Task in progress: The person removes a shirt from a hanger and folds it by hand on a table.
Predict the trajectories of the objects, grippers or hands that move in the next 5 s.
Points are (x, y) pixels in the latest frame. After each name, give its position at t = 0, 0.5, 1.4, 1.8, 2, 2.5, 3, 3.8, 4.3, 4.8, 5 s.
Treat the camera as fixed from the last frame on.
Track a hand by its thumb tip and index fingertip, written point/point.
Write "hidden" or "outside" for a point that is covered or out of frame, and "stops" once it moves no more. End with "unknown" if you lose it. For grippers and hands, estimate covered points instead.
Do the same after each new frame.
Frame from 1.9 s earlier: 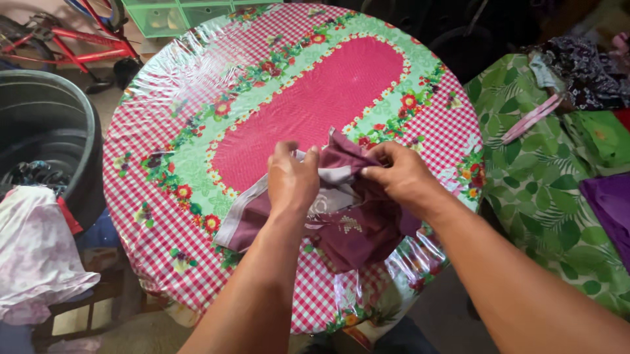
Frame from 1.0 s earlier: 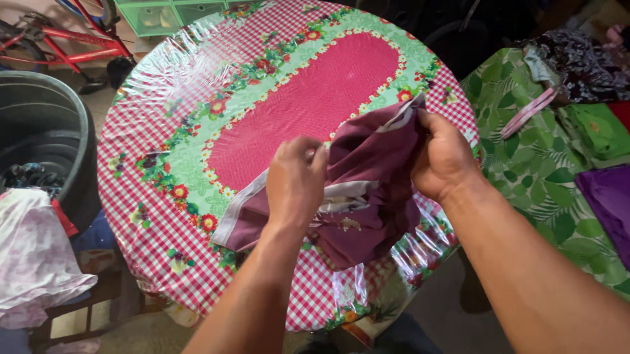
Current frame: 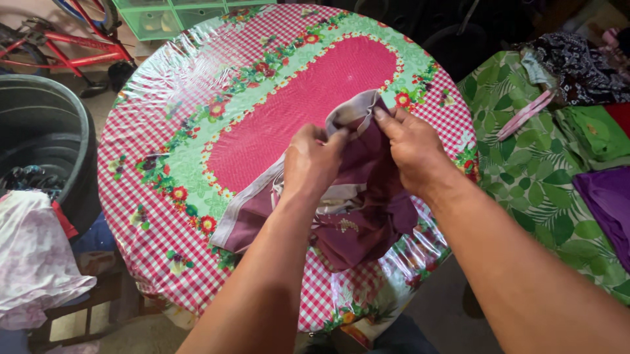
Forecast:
maroon and grey shirt: (349, 192) (349, 181) (350, 178) (345, 181) (358, 176) (356, 183) (333, 183) (361, 180) (344, 193) (353, 180) (360, 183)
left hand: (339, 127)/(329, 141) (310, 135)/(305, 121) (309, 108)/(317, 114) (274, 103)/(247, 102) (354, 143)/(331, 156) (280, 128)/(288, 135) (239, 133)/(242, 143) (344, 151)/(330, 161) (282, 125)/(293, 132) (288, 112)/(268, 124) (322, 156)/(312, 154)
right hand: (378, 112)/(365, 112) (398, 104)/(386, 106) (388, 111)/(381, 111) (385, 110)/(377, 118) (394, 97)/(380, 102) (423, 111)/(430, 119) (400, 132)/(399, 141) (423, 106)/(412, 117) (366, 148)/(380, 141) (383, 114)/(356, 122) (380, 113)/(357, 118)

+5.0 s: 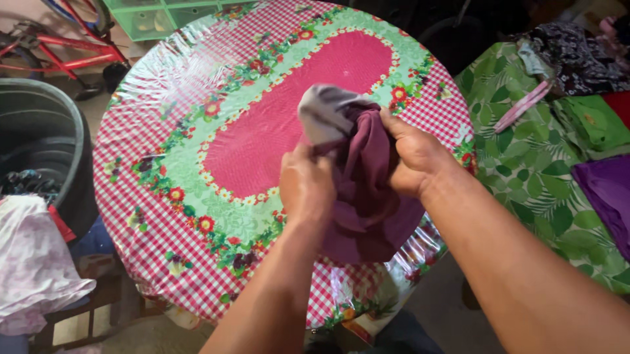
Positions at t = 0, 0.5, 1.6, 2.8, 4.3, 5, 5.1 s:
maroon and grey shirt: (362, 179) (352, 182) (371, 186) (342, 188) (361, 189) (330, 192) (326, 192)
left hand: (323, 152)/(313, 150) (278, 130)/(303, 135) (315, 155)/(299, 142) (249, 140)/(249, 149) (295, 182)/(275, 186) (246, 157)/(236, 162) (248, 163)/(227, 161)
right hand: (382, 107)/(358, 112) (428, 135)/(431, 144) (459, 149)/(437, 149) (428, 155)/(430, 158) (453, 129)/(470, 113) (359, 258)/(359, 259) (368, 226)/(371, 226)

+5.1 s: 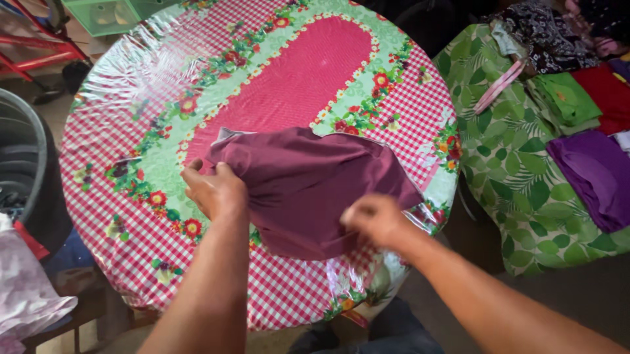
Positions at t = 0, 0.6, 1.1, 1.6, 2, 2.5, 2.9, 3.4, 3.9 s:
maroon and grey shirt: (307, 189) (302, 187) (295, 204) (324, 182) (313, 179) (280, 205) (268, 200) (256, 211) (251, 204)
left hand: (223, 164)/(200, 164) (281, 223)/(265, 234) (230, 228)/(234, 233) (235, 199)/(238, 210) (212, 189)/(205, 209) (354, 163)/(340, 163) (125, 137)/(137, 151) (68, 228)/(88, 227) (304, 210)/(296, 207)
right hand: (351, 221)/(355, 220) (345, 217)/(351, 180) (365, 165)/(378, 153) (416, 103)/(407, 115) (428, 116)/(423, 130) (367, 128)/(350, 151) (355, 226)/(347, 199) (365, 179)/(373, 190) (325, 187)/(333, 195)

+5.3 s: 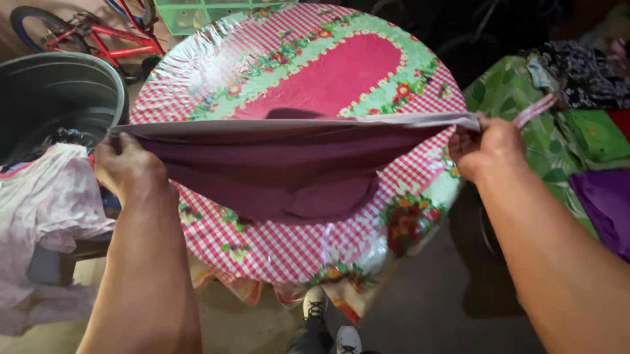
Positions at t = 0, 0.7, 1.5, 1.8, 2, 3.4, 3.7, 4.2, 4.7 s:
maroon and grey shirt: (290, 162) (297, 192) (288, 195) (280, 184) (284, 180) (296, 168) (304, 166) (282, 179) (268, 190)
left hand: (124, 128)/(123, 124) (149, 151)/(145, 149) (152, 160)/(153, 159) (180, 152)/(186, 144) (230, 163)/(240, 165) (284, 162)/(281, 166) (296, 163)/(292, 161) (199, 146)/(190, 136) (157, 129)/(162, 131)
right hand: (484, 121)/(476, 117) (416, 132)/(431, 132) (390, 168)/(405, 147) (331, 164)/(335, 156) (308, 191)/(303, 184) (304, 180)/(308, 174) (308, 166)/(313, 160) (352, 146)/(357, 141) (343, 169)/(348, 161)

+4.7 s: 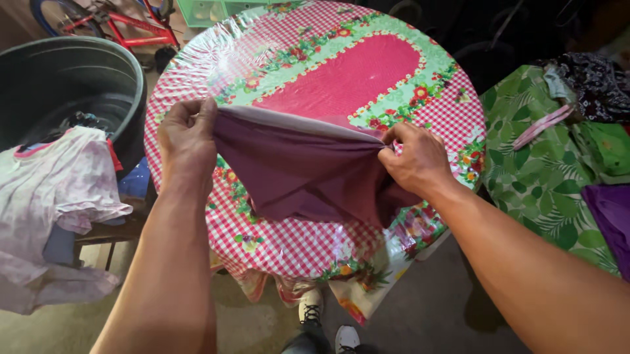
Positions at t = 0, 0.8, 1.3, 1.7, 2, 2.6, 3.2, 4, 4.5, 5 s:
maroon and grey shirt: (310, 167) (310, 162) (306, 157) (301, 153) (300, 155) (294, 153) (296, 157) (306, 152) (344, 177) (381, 218)
left hand: (210, 100)/(212, 104) (218, 50)/(216, 56) (241, 47)/(240, 50) (200, 42)/(201, 47) (194, 47)/(195, 51) (194, 48)/(197, 55) (184, 69)/(187, 77) (158, 66)/(160, 73) (136, 77)/(148, 87) (234, 226)/(233, 205)
right hand: (383, 150)/(388, 143) (380, 174)/(386, 166) (321, 175)/(333, 157) (355, 172)/(361, 166) (354, 157)/(361, 167) (356, 157)/(363, 154) (358, 168)/(361, 169) (401, 122)/(400, 121) (466, 106)/(461, 113) (512, 117)/(515, 106)

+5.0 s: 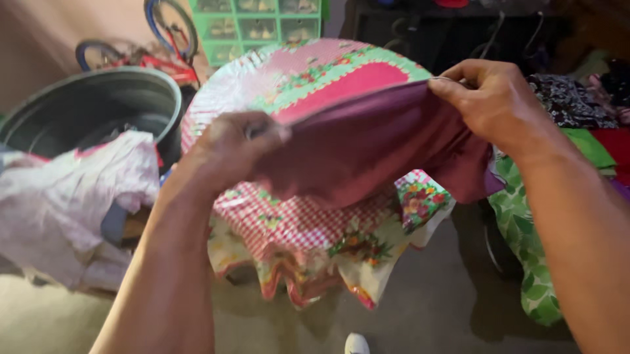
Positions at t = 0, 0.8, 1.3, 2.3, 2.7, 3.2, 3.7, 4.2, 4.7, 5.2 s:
maroon and grey shirt: (369, 146) (345, 152) (351, 158) (370, 160) (364, 190) (369, 184) (367, 167) (366, 132) (361, 115) (363, 148)
left hand: (290, 138)/(283, 141) (270, 75)/(261, 66) (270, 101)/(259, 111) (264, 75)/(248, 78) (276, 104)/(264, 100) (288, 124)/(277, 108) (294, 81)/(278, 74) (300, 45)/(289, 44) (301, 27)/(291, 29) (311, 82)/(304, 84)
right hand: (434, 84)/(440, 83) (416, 71)/(426, 74) (404, 107)/(409, 112) (501, 90)/(526, 90) (472, 118)/(491, 116) (476, 109)/(494, 102) (461, 93)/(482, 98) (465, 47)/(464, 44) (434, 31)/(434, 26) (411, 87)/(409, 86)

